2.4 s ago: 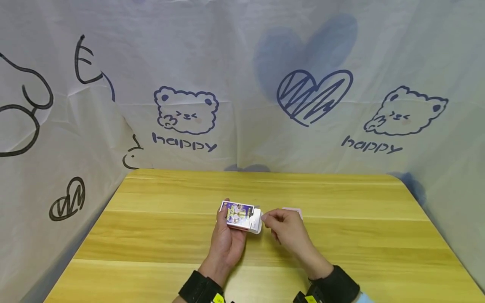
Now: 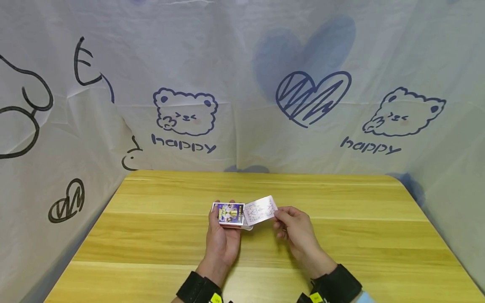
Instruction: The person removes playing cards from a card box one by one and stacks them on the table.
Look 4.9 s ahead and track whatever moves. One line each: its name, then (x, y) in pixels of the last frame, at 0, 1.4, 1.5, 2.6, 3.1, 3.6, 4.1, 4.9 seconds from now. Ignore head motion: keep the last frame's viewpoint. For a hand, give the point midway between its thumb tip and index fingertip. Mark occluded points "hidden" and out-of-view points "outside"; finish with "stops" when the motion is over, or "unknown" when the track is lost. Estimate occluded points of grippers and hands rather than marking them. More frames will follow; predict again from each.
purple playing card box: (229, 214) (237, 219) stops
red-backed playing card: (260, 210) (294, 217) (296, 219) (295, 221) (294, 222) (289, 219) stops
left hand: (216, 200) (224, 203) (226, 203) stops
right hand: (272, 209) (298, 201) (298, 202) (293, 205) (293, 205) (294, 201) (270, 208) (256, 223)

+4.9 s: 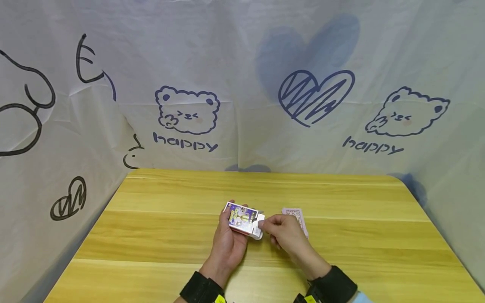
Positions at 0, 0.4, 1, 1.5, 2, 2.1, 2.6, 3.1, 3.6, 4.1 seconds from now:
purple playing card box: (242, 218) (243, 218) (237, 216) (235, 216) (233, 215) (233, 215) (230, 213) (235, 215) stops
red-backed playing card: hidden (259, 220) (256, 221) (255, 219) (254, 217) (256, 215) (267, 203) (293, 210) (299, 216) (297, 219)
left hand: (230, 201) (229, 201) (225, 201) (223, 201) (221, 200) (221, 200) (217, 200) (223, 200) stops
right hand: (257, 222) (260, 222) (256, 227) (257, 226) (262, 222) (264, 219) (278, 206) (299, 195) (299, 200) (296, 202)

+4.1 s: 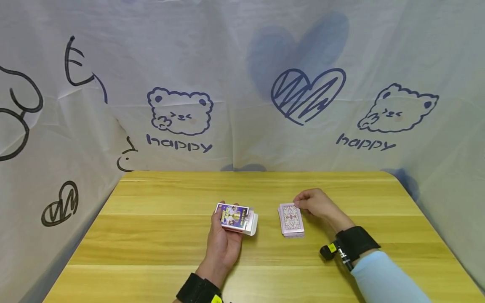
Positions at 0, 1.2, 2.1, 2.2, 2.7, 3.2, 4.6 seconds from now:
red-backed playing card: hidden hidden hidden hidden hidden (254, 220) (275, 194)
right hand: (291, 200) (290, 200) (256, 215) (255, 217) (250, 222) (251, 223) (286, 193)

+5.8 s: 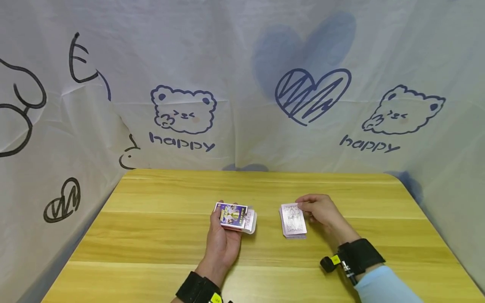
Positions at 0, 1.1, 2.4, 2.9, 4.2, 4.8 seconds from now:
red-backed playing card: hidden hidden hidden (254, 220) (250, 220) (271, 204)
right hand: (294, 201) (292, 204) (259, 215) (253, 222) (256, 223) (281, 203)

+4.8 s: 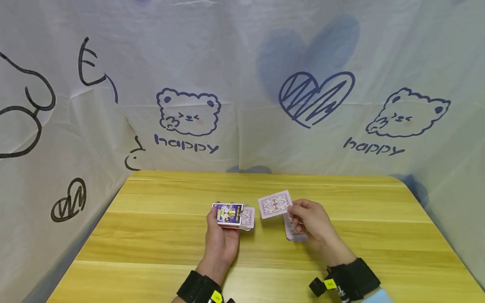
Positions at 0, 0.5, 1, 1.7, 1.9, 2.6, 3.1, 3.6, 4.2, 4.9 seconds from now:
purple playing card box: (229, 214) (232, 215) (233, 216) (235, 217) stops
red-backed playing card: (275, 205) (303, 209) (301, 219) (297, 223) (297, 223) (296, 219) stops
red-backed playing card: (248, 216) (251, 219) (253, 220) (255, 221) stops
right hand: (284, 205) (305, 196) (298, 203) (295, 206) (295, 207) (297, 204) (282, 200) (262, 214) (257, 222) (259, 222)

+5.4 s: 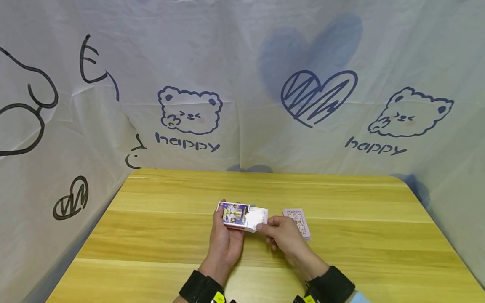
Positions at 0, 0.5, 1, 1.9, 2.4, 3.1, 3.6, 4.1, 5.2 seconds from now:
red-backed playing card: (256, 219) (257, 214) (262, 212) (295, 206) (299, 220) stops
right hand: (257, 225) (262, 219) (270, 212) (300, 195) (296, 203) (293, 205) (293, 206) (294, 205) (257, 217)

